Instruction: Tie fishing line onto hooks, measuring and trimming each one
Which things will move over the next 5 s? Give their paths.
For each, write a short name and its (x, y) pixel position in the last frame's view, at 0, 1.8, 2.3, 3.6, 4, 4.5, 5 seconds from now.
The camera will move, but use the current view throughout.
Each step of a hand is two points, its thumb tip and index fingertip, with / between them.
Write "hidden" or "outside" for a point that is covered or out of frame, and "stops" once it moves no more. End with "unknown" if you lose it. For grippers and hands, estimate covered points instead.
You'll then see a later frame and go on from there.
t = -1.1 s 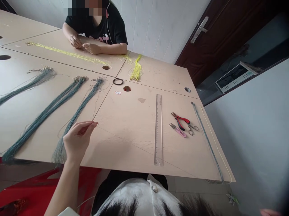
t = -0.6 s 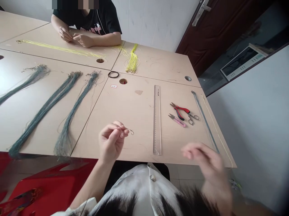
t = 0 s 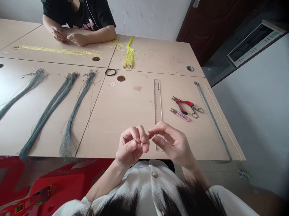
small fishing hook with thin line: (148, 137) hidden (169, 128) (164, 126) (161, 122) (157, 120) (155, 118)
left hand: (138, 141)/(134, 146) (119, 161)/(120, 164) (168, 128)/(169, 133) (165, 128)/(162, 136) (160, 124)/(157, 133) unknown

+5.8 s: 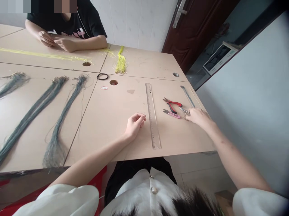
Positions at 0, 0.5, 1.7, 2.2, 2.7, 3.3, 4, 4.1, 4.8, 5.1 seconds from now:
small fishing hook with thin line: (145, 117) (149, 121) (154, 124) (153, 123) (153, 122) (155, 125) (150, 121) stops
silver folding scissors: (186, 112) (167, 115) (162, 115) (163, 118) (165, 114) (163, 116) (158, 125) (158, 126) stops
left hand: (145, 115)/(146, 119) (149, 120)/(147, 124) (156, 125)/(154, 130) (154, 124)/(154, 128) (154, 124)/(152, 128) (155, 127)/(155, 130) (152, 122)/(151, 125) (152, 121)/(150, 125) (153, 123)/(152, 127) (153, 123)/(152, 127)
right hand: (186, 115)/(189, 115) (156, 119)/(162, 119) (154, 122)/(159, 121) (155, 124)/(159, 125) (157, 120)/(161, 121) (154, 125)/(157, 123) (156, 137)/(160, 139) (157, 139)/(161, 142) (153, 144)/(162, 141) (153, 144)/(161, 140)

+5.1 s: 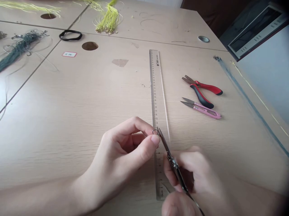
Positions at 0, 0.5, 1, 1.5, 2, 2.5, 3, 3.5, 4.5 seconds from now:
right hand: outside/(181, 187) (150, 209)/(180, 185) (150, 209)/(182, 186) (164, 205)/(181, 187) (155, 210)/(181, 189) (155, 215)/(187, 192) (156, 208)/(185, 190) (156, 202)/(185, 189) (164, 195)/(174, 183)

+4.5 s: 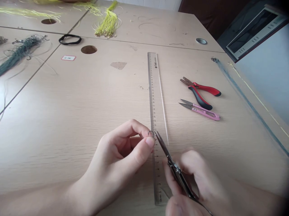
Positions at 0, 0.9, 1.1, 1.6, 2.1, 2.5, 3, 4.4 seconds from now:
right hand: (162, 201)/(172, 187) (152, 212)/(185, 196) (152, 210)/(186, 196) (150, 213)/(189, 195) outside/(185, 196) outside/(185, 205) (158, 215)/(181, 198) outside/(182, 202)

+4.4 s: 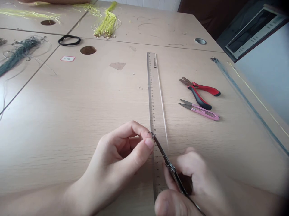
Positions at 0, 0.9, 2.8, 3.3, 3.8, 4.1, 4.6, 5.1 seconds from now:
small fishing hook with thin line: (150, 134) (150, 134) hidden (154, 141) (153, 144) (154, 143) (159, 141) (162, 148)
silver folding scissors: (171, 168) (173, 166) (187, 120) stops
pink thread snips: (199, 110) (199, 110) (199, 110) (199, 110) (199, 110) (199, 110) (274, 68) (182, 130)
left hand: (154, 138)/(150, 152) (153, 137)/(149, 150) (171, 160)/(151, 157) (157, 144)/(150, 154) (158, 145)/(149, 157) (162, 146)/(149, 158) (159, 145)/(150, 157) (164, 153)/(157, 165)
right hand: outside/(181, 203) (150, 209)/(180, 195) (174, 141)/(169, 145) (170, 144)/(161, 140) (196, 112)/(194, 118) (210, 100)/(204, 99) (220, 89)/(211, 96) (162, 149)/(167, 155)

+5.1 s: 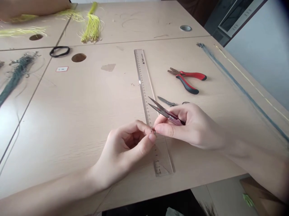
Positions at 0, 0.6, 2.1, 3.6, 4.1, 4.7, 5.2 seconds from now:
small fishing hook with thin line: (154, 131) (156, 139) (137, 128) (137, 129) (137, 129) (147, 135) (151, 135)
pink thread snips: (167, 113) (164, 121) (154, 136) (154, 137) (155, 136) (173, 127) (171, 127)
left hand: (155, 134)/(151, 144) (159, 143)/(158, 146) (141, 128)/(138, 136) (142, 127)/(138, 136) (141, 128)/(139, 136) (152, 137)/(147, 144) (156, 137)/(147, 147)
right hand: (154, 131)/(159, 135) (154, 134)/(170, 140) (148, 143)/(146, 156) (149, 143)/(173, 157) (149, 143)/(170, 159) (153, 135)/(155, 138) (155, 133)/(163, 141)

